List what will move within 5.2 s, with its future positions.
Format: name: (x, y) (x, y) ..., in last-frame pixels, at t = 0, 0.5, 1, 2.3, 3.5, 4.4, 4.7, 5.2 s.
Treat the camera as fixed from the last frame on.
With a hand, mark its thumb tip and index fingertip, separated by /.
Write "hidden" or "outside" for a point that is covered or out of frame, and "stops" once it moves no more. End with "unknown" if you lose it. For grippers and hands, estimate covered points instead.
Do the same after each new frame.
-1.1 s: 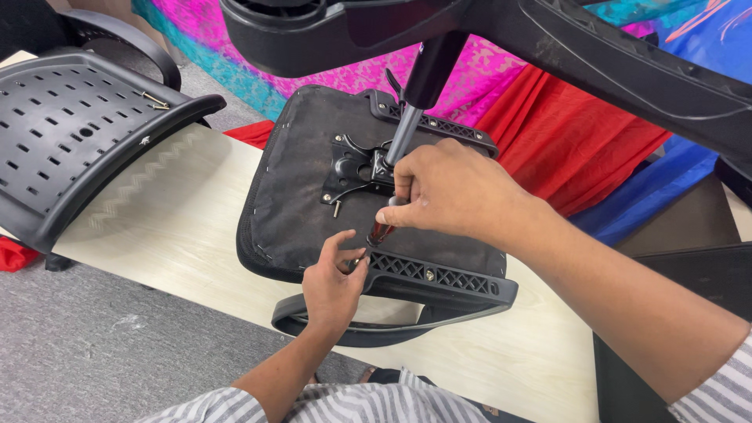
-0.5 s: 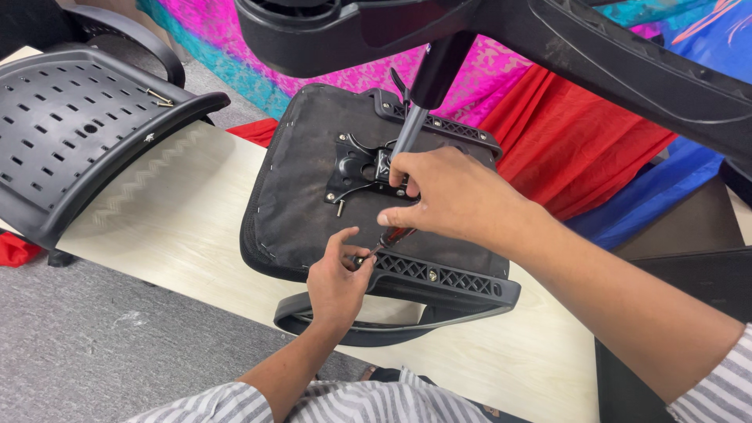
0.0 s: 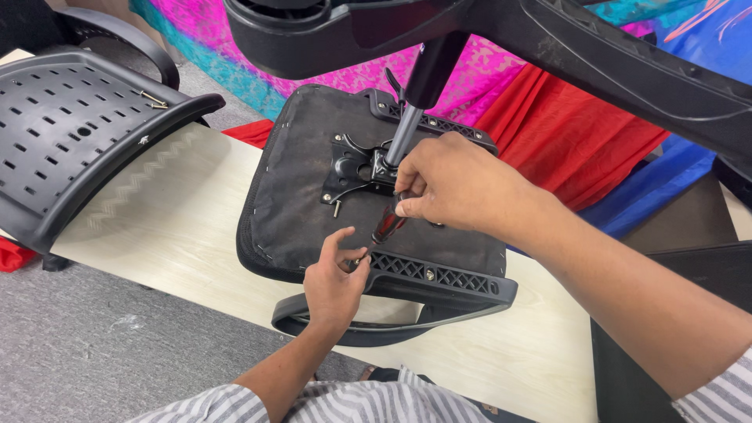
right hand: (400, 209)/(402, 190) (366, 195)/(411, 204) (390, 217)/(382, 193) (400, 209)/(380, 184) (394, 244)/(384, 210) (377, 233)/(356, 184) (397, 235)/(377, 222) (383, 229)/(379, 197)

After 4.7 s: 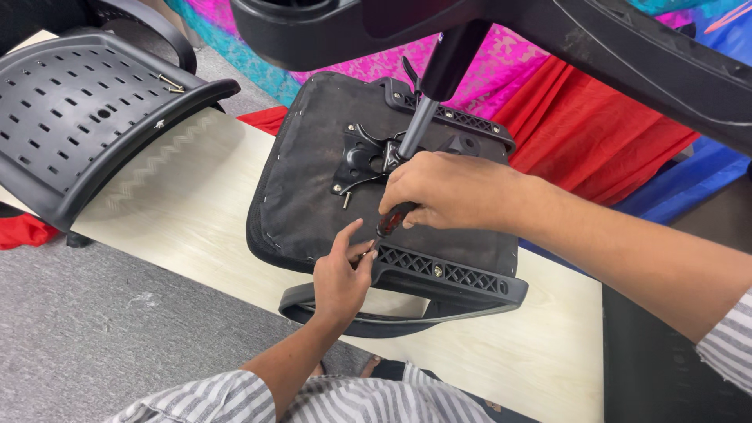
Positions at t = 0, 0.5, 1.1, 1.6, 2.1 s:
left hand: (371, 254)/(357, 221) (376, 258)/(360, 223) (380, 258)/(367, 230) stops
right hand: (405, 233)/(386, 218) (392, 226)/(389, 193) (384, 202)/(414, 201) (399, 235)/(400, 224) (388, 227)/(407, 223)

